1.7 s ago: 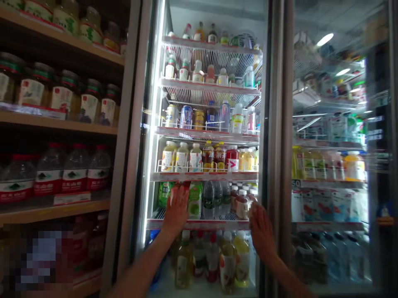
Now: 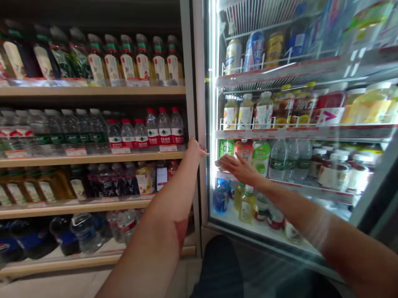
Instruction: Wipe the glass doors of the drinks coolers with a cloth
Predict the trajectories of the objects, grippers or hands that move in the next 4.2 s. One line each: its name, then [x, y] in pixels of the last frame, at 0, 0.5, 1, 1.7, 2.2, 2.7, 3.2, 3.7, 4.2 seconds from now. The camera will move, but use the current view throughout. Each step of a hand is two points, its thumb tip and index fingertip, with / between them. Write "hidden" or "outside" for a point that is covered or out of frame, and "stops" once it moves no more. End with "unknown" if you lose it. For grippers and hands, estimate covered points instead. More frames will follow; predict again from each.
small whitish wiping cloth: [223, 164] [224, 138] [230, 127] [240, 137] [222, 132] [221, 122] [269, 135] [258, 125] [240, 124]
left hand: [192, 135]/[200, 137] [217, 138]/[222, 136] [236, 135]/[232, 123] [236, 145]/[241, 133] [234, 142]/[237, 130] [240, 130]/[239, 115] [263, 143]/[274, 131] [261, 136]/[273, 124] [252, 131]/[253, 115]
right hand: [234, 166]/[217, 160] [234, 152]/[224, 143] [299, 143]/[295, 128] [296, 145]/[295, 127] [298, 146]/[293, 130] [297, 148]/[295, 131] [301, 153]/[298, 135] [306, 159]/[301, 140] [308, 161]/[306, 141]

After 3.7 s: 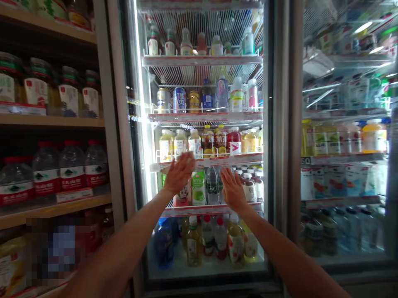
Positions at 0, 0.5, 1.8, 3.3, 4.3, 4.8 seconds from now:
small whitish wiping cloth: [186, 161] [169, 161] [238, 171] [230, 194] [209, 178] [185, 181]
left hand: [190, 171]/[197, 160] [182, 167]/[179, 153] [185, 183]/[177, 168] [191, 200]/[188, 184] [181, 213]/[182, 196] [170, 212]/[170, 195]
right hand: [225, 187]/[218, 171] [227, 188]/[221, 172] [234, 177]/[234, 166] [237, 196]/[230, 187] [215, 191]/[208, 181] [195, 196]/[184, 187]

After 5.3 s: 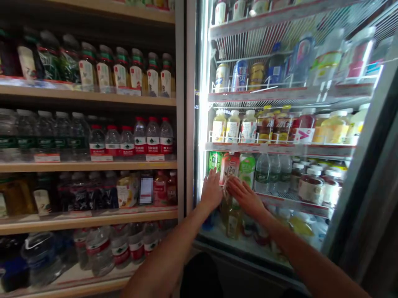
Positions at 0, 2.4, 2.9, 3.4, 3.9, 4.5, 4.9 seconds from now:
small whitish wiping cloth: [228, 186] [212, 145] [212, 148] [231, 153] [243, 179] [215, 154] [219, 137]
left hand: [219, 188]/[220, 172] [223, 150]/[218, 140] [221, 159]/[218, 145] [235, 159]/[237, 147] [236, 184]/[247, 179] [222, 165]/[227, 154] [226, 148]/[232, 136]
right hand: [238, 188]/[225, 181] [257, 155]/[260, 139] [276, 168]/[273, 158] [283, 175]/[276, 162] [279, 176]/[274, 163] stops

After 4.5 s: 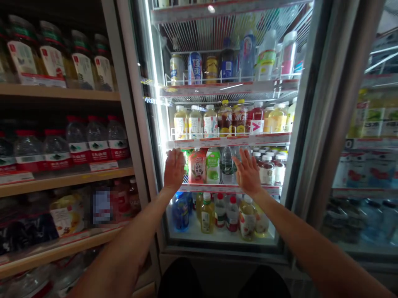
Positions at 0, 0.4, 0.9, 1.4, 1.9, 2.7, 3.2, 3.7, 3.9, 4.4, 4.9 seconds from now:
small whitish wiping cloth: [175, 156] [176, 136] [184, 138] [199, 144] [247, 158] [266, 168] [235, 180] [240, 176] [246, 167] [217, 178] [219, 147]
left hand: [185, 166]/[187, 154] [186, 147]/[190, 134] [192, 149]/[192, 135] [198, 172]/[193, 151] [203, 174]/[193, 155] [203, 182]/[198, 165] [200, 187]/[199, 170] [198, 190]/[198, 174] [197, 192]/[196, 175] [192, 181]/[191, 166] [184, 173]/[181, 158]
right hand: [238, 170]/[231, 157] [239, 171]/[231, 158] [240, 170]/[232, 157] [194, 160]/[190, 149] [249, 172]/[244, 159] [259, 184]/[256, 170] [248, 192]/[235, 181] [248, 188]/[237, 177] [249, 183]/[241, 169] [229, 182]/[213, 176] [226, 160]/[213, 151]

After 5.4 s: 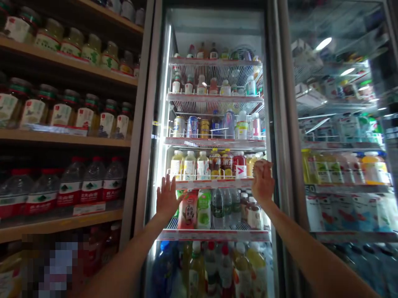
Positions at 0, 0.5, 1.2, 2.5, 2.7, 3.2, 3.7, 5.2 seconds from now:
small whitish wiping cloth: [262, 169] [238, 159] [186, 148] [184, 215] [196, 237] [226, 222] [263, 205] [209, 221]
left hand: [181, 192]/[173, 178] [182, 192]/[180, 176] [163, 191]/[158, 178] [159, 237]/[167, 217] [172, 238]/[181, 218] [201, 242]/[209, 225] [206, 243]/[212, 226] [184, 239]/[190, 222]
right hand: [254, 179]/[252, 165] [236, 172]/[232, 158] [192, 159]/[179, 151] [188, 234]/[178, 223] [205, 243]/[193, 234] [235, 233]/[223, 223] [265, 225]/[257, 210] [218, 229]/[205, 217]

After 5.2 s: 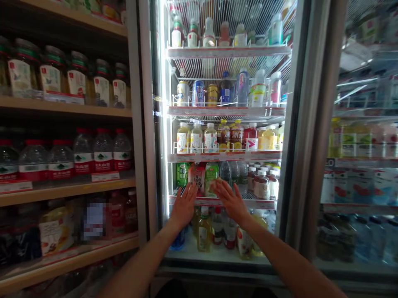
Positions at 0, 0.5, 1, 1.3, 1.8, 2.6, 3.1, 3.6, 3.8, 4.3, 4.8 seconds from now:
small whitish wiping cloth: [216, 187] [205, 171] [194, 166] [183, 164] [162, 168] [201, 192] [219, 206] [251, 184] [256, 203] [280, 185] [283, 154]
left hand: [193, 200]/[198, 187] [184, 198]/[189, 183] [171, 199]/[175, 181] [164, 198]/[168, 181] [150, 204]/[150, 186] [175, 211]/[183, 192] [197, 212]/[204, 196] [207, 210]/[214, 195] [208, 208]/[216, 193] [203, 196]/[211, 181] [192, 185]/[195, 168]
right hand: [225, 194]/[212, 183] [213, 190]/[202, 179] [200, 184]/[190, 172] [188, 181]/[178, 170] [167, 184]/[158, 174] [210, 210]/[198, 198] [229, 211]/[216, 201] [255, 205]/[246, 190] [261, 213]/[249, 198] [281, 198]/[278, 181] [276, 167]/[275, 154]

